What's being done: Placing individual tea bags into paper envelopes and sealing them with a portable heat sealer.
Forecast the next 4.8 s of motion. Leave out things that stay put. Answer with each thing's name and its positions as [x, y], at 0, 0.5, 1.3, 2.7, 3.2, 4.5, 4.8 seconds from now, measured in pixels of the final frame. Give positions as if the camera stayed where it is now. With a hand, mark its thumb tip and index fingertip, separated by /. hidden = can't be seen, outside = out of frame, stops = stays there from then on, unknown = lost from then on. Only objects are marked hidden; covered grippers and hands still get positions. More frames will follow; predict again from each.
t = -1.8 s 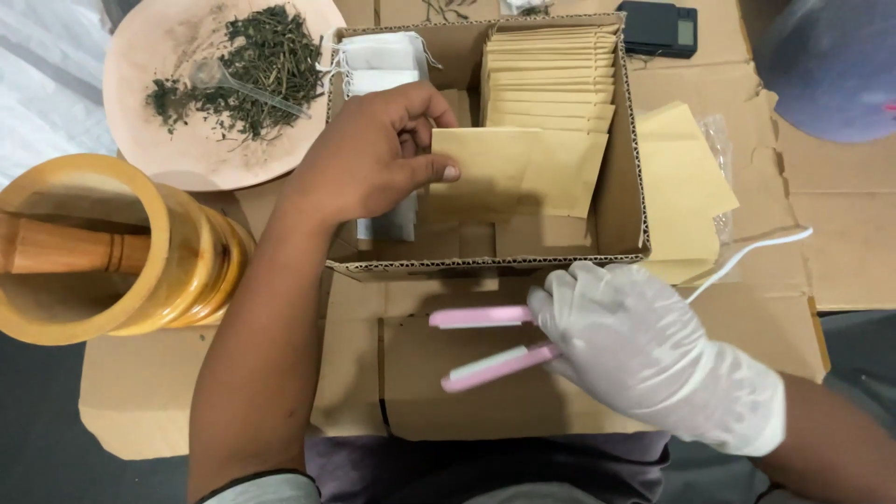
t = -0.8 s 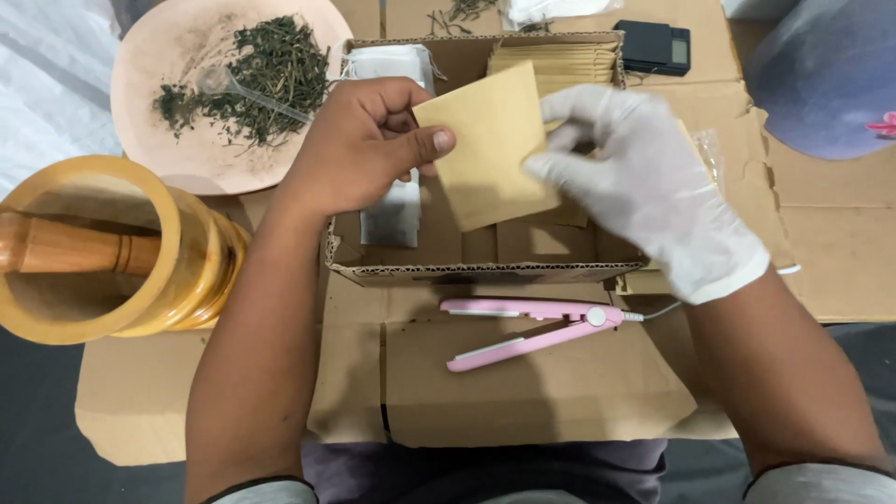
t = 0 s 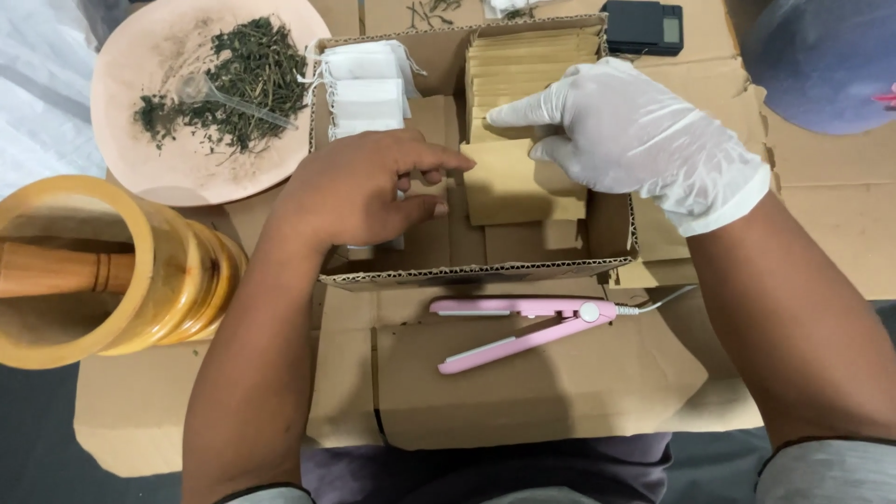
left hand: [429, 205]/[468, 167] [436, 211]/[466, 185] [454, 229]/[468, 212] [450, 190]/[464, 173] [451, 161]/[456, 144] [371, 183]/[363, 146] [340, 158]/[348, 124]
right hand: [552, 136]/[495, 120] [560, 144]/[511, 111] [553, 144]/[519, 109] [543, 140]/[521, 98] [532, 135]/[513, 108] [413, 178]/[420, 152] [390, 228]/[392, 148]

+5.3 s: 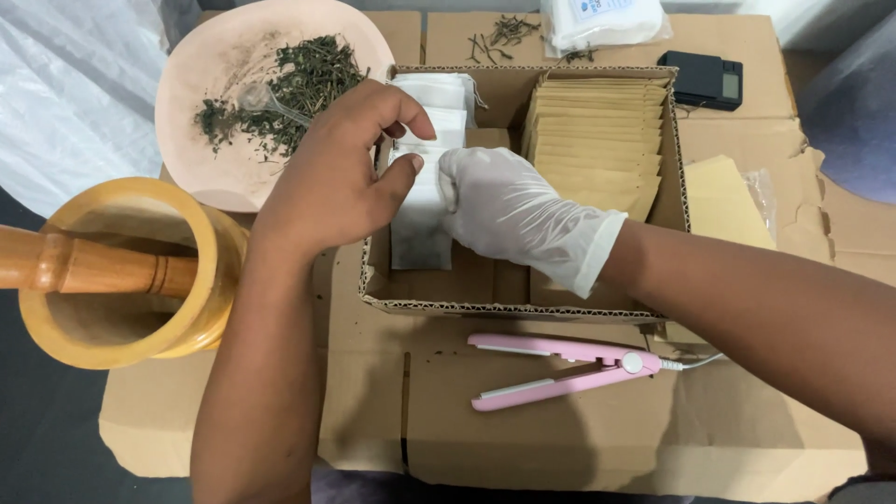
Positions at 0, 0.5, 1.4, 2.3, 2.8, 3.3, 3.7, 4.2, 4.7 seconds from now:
pink heat sealer: [568, 364] [568, 364] [568, 364] [568, 364] [552, 360] [802, 281] [596, 201] [591, 215] [590, 210]
white tea bag: [421, 232] [438, 205] [561, 234] [554, 252] [549, 257] [550, 262] [536, 259] [527, 253] [530, 243]
left hand: [406, 162]/[422, 138] [441, 200]/[442, 96] [547, 271]/[527, 227] [532, 265]/[523, 270] [530, 270]/[534, 263] [522, 268]/[526, 258] [520, 267]/[510, 261] [494, 240]/[503, 238] [520, 238]/[497, 229]
right hand: [458, 218]/[459, 207] [469, 207]/[507, 196] [600, 243]/[647, 254] [569, 425]/[574, 368] [566, 354]/[580, 372] [731, 312]/[855, 245] [532, 242]/[578, 158] [545, 234]/[588, 188] [548, 223]/[594, 189]

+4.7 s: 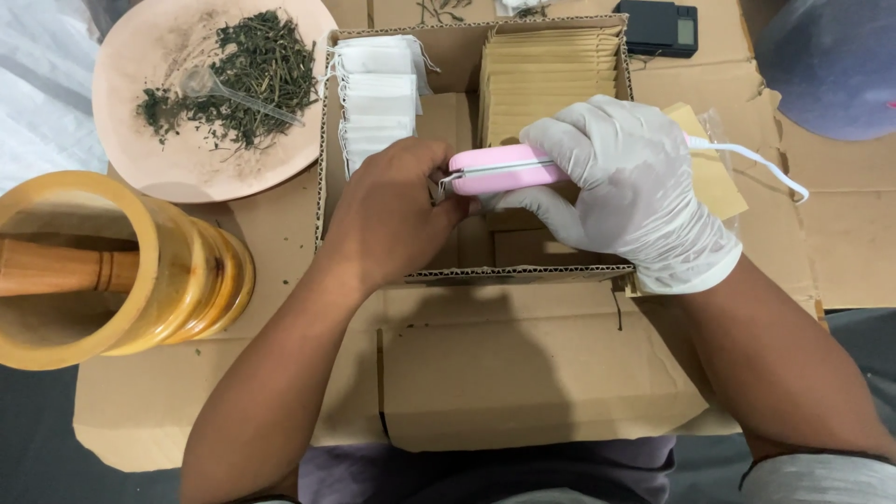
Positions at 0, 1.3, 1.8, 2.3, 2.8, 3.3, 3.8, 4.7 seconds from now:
pink heat sealer: [539, 165] [543, 170] [557, 158] [552, 160] [546, 162] stops
white tea bag: [480, 203] [479, 205] [476, 196] [493, 193] stops
left hand: [473, 200]/[450, 194] [512, 228]/[475, 106] [517, 226]/[500, 214] [511, 211]/[483, 225] [503, 214]/[493, 216] [511, 205]/[502, 210] [515, 209]/[500, 206] [516, 212]/[494, 215]
right hand: [500, 183]/[540, 143] [494, 183]/[544, 154] [509, 170]/[550, 141] [503, 173]/[549, 148] [521, 174]/[552, 161] [535, 169]/[529, 141] [526, 165]/[537, 142] [521, 168]/[535, 149]

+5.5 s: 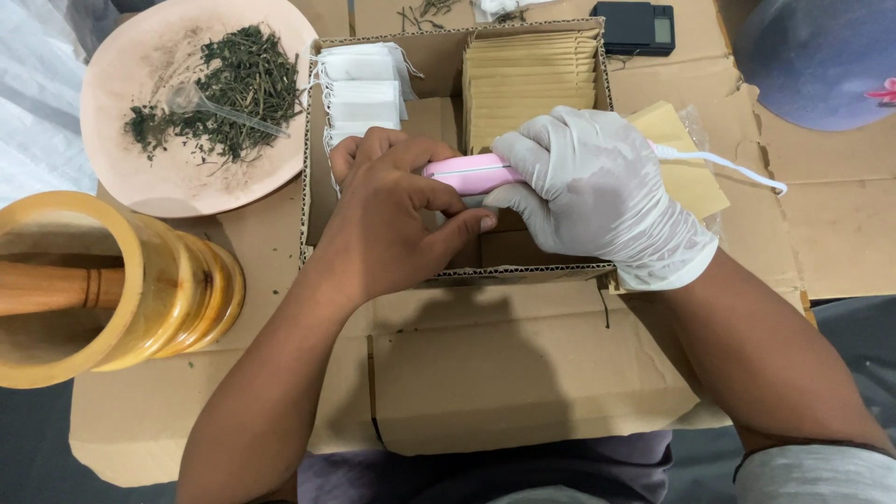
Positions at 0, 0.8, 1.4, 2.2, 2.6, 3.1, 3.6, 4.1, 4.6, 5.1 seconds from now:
left hand: [499, 221]/[465, 229] [469, 186]/[461, 151] [465, 183]/[449, 154] [466, 186]/[439, 158] [472, 187]/[452, 155] [463, 193]/[468, 184] stops
right hand: [497, 170]/[514, 157] [487, 174]/[518, 150] [492, 171]/[509, 143] [488, 175]/[513, 147] [483, 180]/[515, 150] [482, 181]/[517, 156] [482, 180]/[514, 153] [483, 181]/[517, 154] [494, 176]/[516, 154] [490, 177]/[514, 152]

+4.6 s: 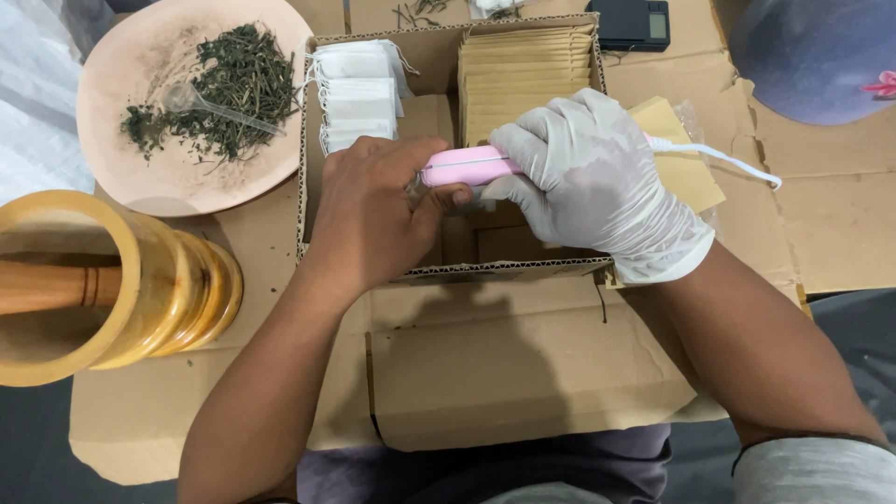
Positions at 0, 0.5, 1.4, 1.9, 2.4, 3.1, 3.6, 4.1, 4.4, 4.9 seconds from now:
pink heat sealer: [501, 164] [499, 163] [500, 163] [498, 157] [491, 148] [491, 147] [496, 142] [520, 126] [564, 213] [520, 342]
white tea bag: [479, 202] [476, 203] [478, 200] [474, 198] [460, 189] [461, 187] [461, 181] [453, 179] [450, 165] [452, 188]
left hand: [454, 184]/[461, 173] [455, 188]/[460, 174] [458, 181]/[459, 182] [463, 177]/[453, 154] [453, 175]/[447, 143] [457, 176]/[456, 162] [450, 193]/[445, 118] [431, 181]/[434, 107] [431, 179]/[436, 114] [424, 196]/[431, 156]
right hand: [489, 171]/[511, 148] [485, 171]/[508, 146] [494, 172]/[509, 150] [500, 161]/[510, 143] [494, 159]/[506, 140] [506, 156]/[508, 132] [504, 150]/[510, 128] [494, 171]/[503, 84] [544, 259]/[549, 144] [530, 364]/[536, 324]

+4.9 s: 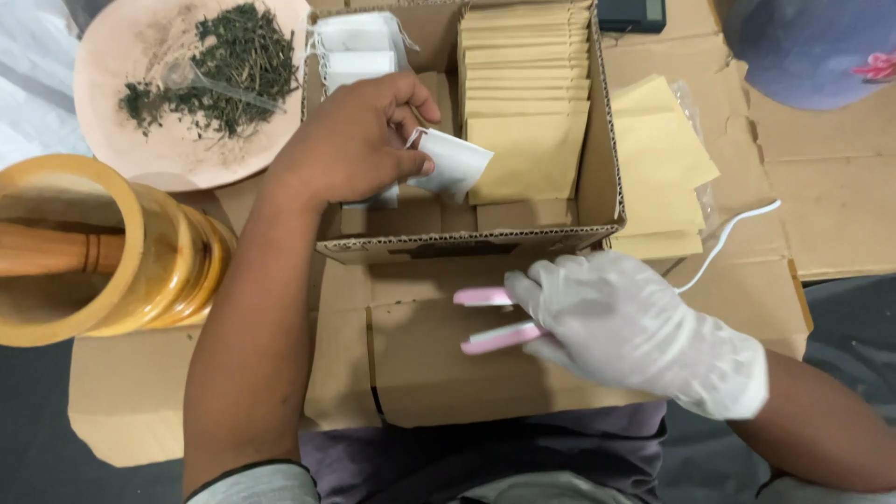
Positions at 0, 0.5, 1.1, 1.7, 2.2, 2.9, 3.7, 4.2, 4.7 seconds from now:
pink heat sealer: [518, 316] [554, 291] stops
white tea bag: [451, 162] [447, 161] [452, 153] [462, 178] [464, 180] [452, 147] [447, 168] [438, 156] [456, 144]
brown paper envelope: [664, 137] [664, 137] hidden hidden [642, 149] [646, 111] [538, 114] [536, 112] [526, 141]
left hand: [424, 170]/[430, 130] [418, 161]/[423, 147] [431, 157]/[420, 148] [440, 175]/[441, 165] [438, 177]/[439, 166] [431, 144]/[417, 139] [432, 166]/[432, 164] [421, 143]/[419, 139] [427, 137]/[440, 71]
right hand: [527, 338]/[534, 298] [531, 291]/[534, 276] [593, 121]/[569, 101] [625, 156]/[610, 106] [629, 133]/[609, 127] [642, 56]/outside [564, 62]/[560, 8] [552, 56]/outside [533, 80]/[511, 77]

